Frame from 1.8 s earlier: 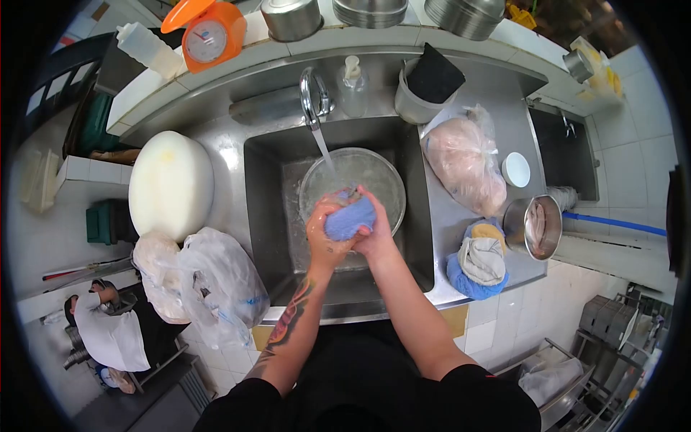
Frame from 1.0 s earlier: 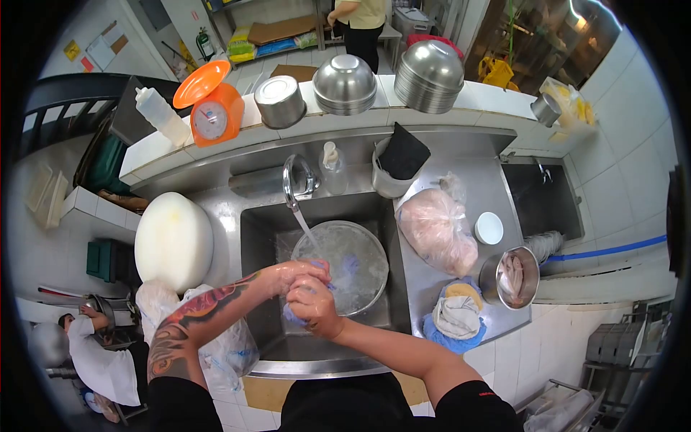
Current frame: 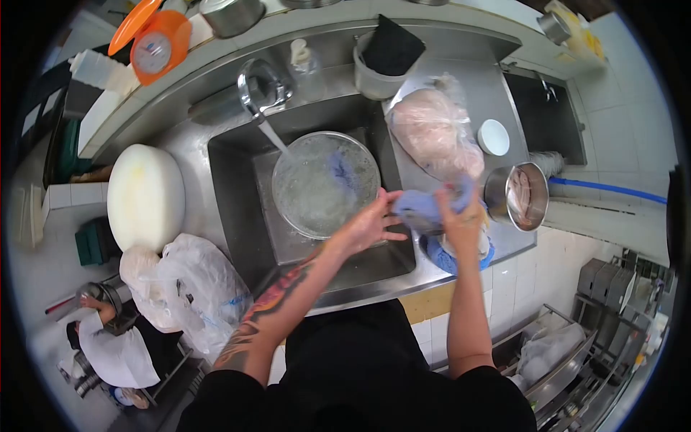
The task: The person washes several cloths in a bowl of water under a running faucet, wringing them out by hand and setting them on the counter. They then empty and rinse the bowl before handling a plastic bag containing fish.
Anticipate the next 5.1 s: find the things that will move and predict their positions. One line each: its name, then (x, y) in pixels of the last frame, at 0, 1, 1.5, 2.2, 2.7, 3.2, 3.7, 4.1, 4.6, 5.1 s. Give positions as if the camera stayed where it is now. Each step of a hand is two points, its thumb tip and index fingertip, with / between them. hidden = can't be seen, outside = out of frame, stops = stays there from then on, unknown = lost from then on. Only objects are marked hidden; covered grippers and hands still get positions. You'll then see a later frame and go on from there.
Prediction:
large lavender cloth: (430, 207) (450, 192) stops
small lavender cloth: (342, 172) (334, 184) (330, 189) (326, 216) (325, 205) (317, 216) (326, 204) (314, 194) (454, 196) (454, 196)
left hand: (379, 187)/(406, 196) (319, 218)/(316, 203) (318, 197)/(328, 192) (335, 223)/(329, 201) (334, 208)/(330, 194) (315, 213)/(318, 198) (321, 216)/(307, 196) (312, 223)/(299, 199) (271, 131)/(276, 124) (274, 157)/(264, 144)
right hand: (441, 191)/(454, 180) (338, 214)/(339, 213) (350, 173)/(339, 168) (329, 211)/(323, 213) (329, 214)/(324, 193) (321, 197)/(316, 197) (318, 194)/(312, 198) (311, 186)/(320, 198) (455, 201)/(469, 175) (356, 209)/(362, 211)

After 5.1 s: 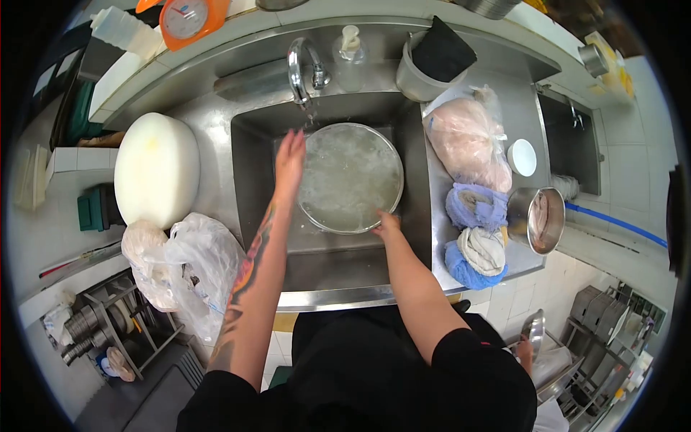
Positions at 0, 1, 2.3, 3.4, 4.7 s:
large steel bowl: (350, 178) (359, 195) (328, 187) (343, 182) (299, 186)
left hand: (304, 144)/(293, 129) (330, 234)/(330, 228) (287, 195)/(279, 188) (298, 200)/(290, 200) (297, 218)/(293, 221)
right hand: (376, 207)/(380, 210) (385, 191)/(386, 193) (291, 119)/(290, 96) (330, 116)/(323, 125) (261, 187)/(273, 169)

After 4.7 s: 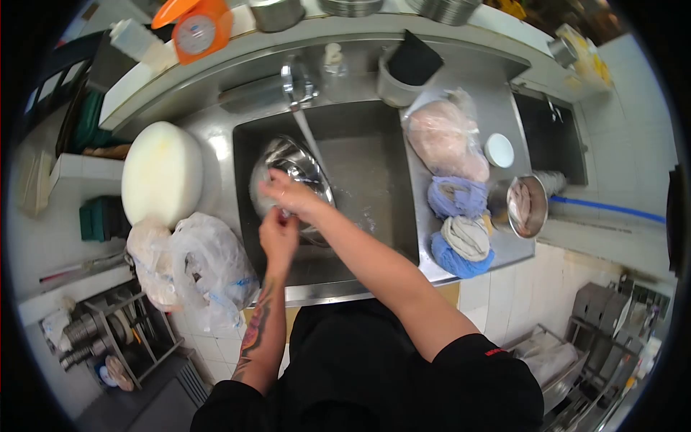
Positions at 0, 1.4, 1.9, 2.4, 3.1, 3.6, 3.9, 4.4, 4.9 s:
large steel bowl: (294, 190) (321, 205) (321, 205) (321, 205) (321, 205) (320, 210) (321, 203) (321, 203) (325, 185)
large lavender cloth: (457, 197) (318, 186) (318, 185) (333, 182) (333, 182) (333, 182) (333, 182) (326, 168) (315, 149)
bright blue cloth: (459, 261) (342, 228) (333, 219) (333, 219) (333, 219) (333, 219) (338, 221) (334, 216) (347, 195)
off-white cloth: (465, 238) (339, 196) (302, 193) stops
left hand: (291, 211)/(288, 215) (327, 203)/(315, 188) (310, 164)/(311, 154) (316, 128)/(316, 125) (286, 150)/(301, 139) (282, 218)/(282, 225) (329, 207)/(328, 188) (316, 180)/(309, 164) (343, 204)/(329, 194)
right hand: (260, 182)/(270, 170) (364, 208)/(364, 184) (311, 138)/(311, 140) (323, 115)/(315, 125) (301, 130)/(295, 126) (320, 164)/(325, 168) (338, 216)/(340, 209) (360, 218)/(365, 221) (374, 197)/(380, 196)

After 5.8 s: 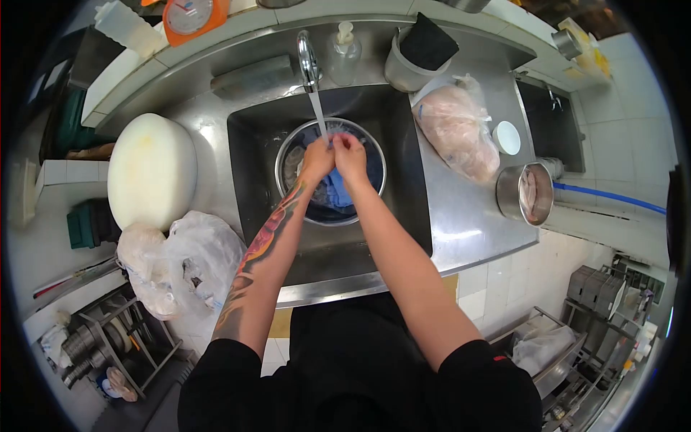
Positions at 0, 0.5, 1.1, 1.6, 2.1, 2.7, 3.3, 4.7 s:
bright blue cloth: (337, 184) (322, 147) (311, 135) (300, 128) (305, 123) (308, 141) (312, 124) (345, 134)
left hand: (338, 142)/(334, 139) (305, 118)/(308, 111) (305, 110)/(305, 102) (284, 105)/(289, 94) (290, 104)/(298, 105) (290, 97)/(304, 108) (299, 115)/(302, 88) (345, 148)/(333, 118)
right hand: (335, 134)/(337, 130) (335, 140)/(333, 143) (314, 125)/(318, 125) (323, 129)/(317, 120) (292, 95)/(288, 92) (302, 109)/(310, 101) (303, 114)/(298, 97) (328, 101)/(339, 97)

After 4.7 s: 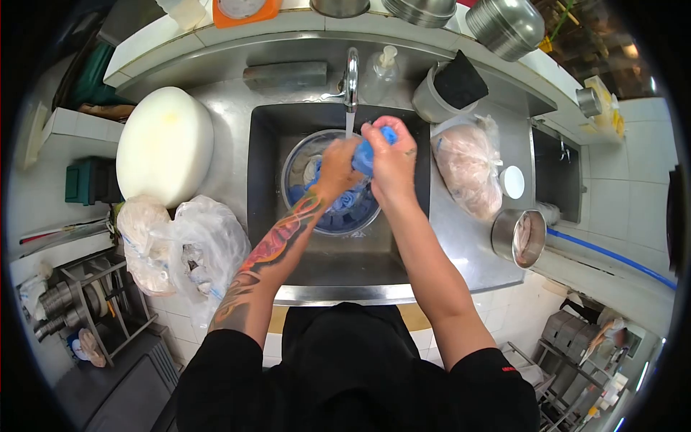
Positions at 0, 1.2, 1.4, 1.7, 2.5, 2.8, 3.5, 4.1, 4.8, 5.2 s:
bright blue cloth: (368, 154) (374, 155) (437, 153) (364, 166) (330, 167) (344, 161) (339, 151) (335, 158) (346, 197) (323, 203)
left hand: (364, 166)/(359, 135) (373, 169)/(375, 142) (344, 160)/(348, 146) (345, 160)/(355, 146) (297, 163)/(328, 149) (342, 155)/(341, 140) (336, 128)/(335, 122) (352, 151)/(336, 144) (347, 213)/(349, 207) (322, 181)/(317, 183)
right hand: (364, 124)/(374, 123) (366, 127)/(365, 123) (492, 120)/(490, 110) (392, 175)/(391, 155) (335, 176)/(336, 140) (375, 158)/(347, 160) (366, 166)/(362, 158) (353, 143)/(351, 140) (311, 238)/(316, 236) (391, 259)/(390, 246)

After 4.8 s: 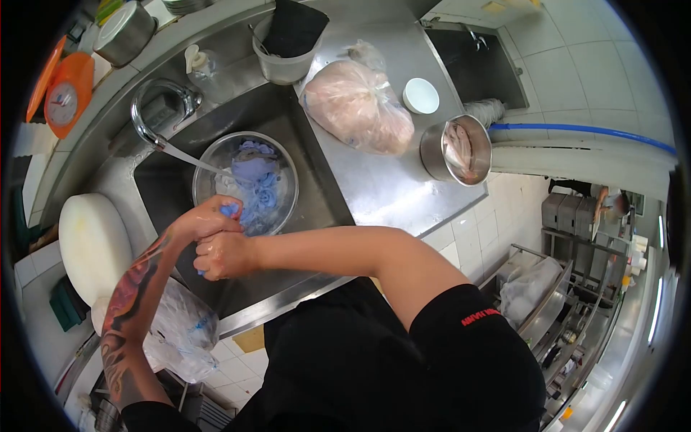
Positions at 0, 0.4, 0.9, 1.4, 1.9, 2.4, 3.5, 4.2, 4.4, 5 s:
bright blue cloth: (225, 216) (225, 223) (359, 204) (366, 184) stops
light blue cloth: (262, 200) (262, 200) (262, 200) (257, 203) (215, 207) (201, 211) (206, 187) (209, 192) (199, 191) (186, 176)
left hand: (237, 228)/(236, 222) (218, 201)/(214, 206) (313, 170)/(320, 168) (256, 209)/(248, 201) (207, 214)/(204, 207) (151, 234)/(148, 232) (173, 188)/(178, 182) (179, 146)/(198, 146) (169, 148)/(184, 146) (175, 167)/(171, 159)
right hand: (217, 270)/(220, 266) (304, 249)/(294, 239) (288, 222)/(287, 191) (286, 237)/(284, 227) (239, 200)/(230, 194) (255, 168)/(247, 158) (236, 173)/(235, 161) (176, 151)/(188, 137) (177, 164)/(182, 146) (182, 166)/(174, 122)

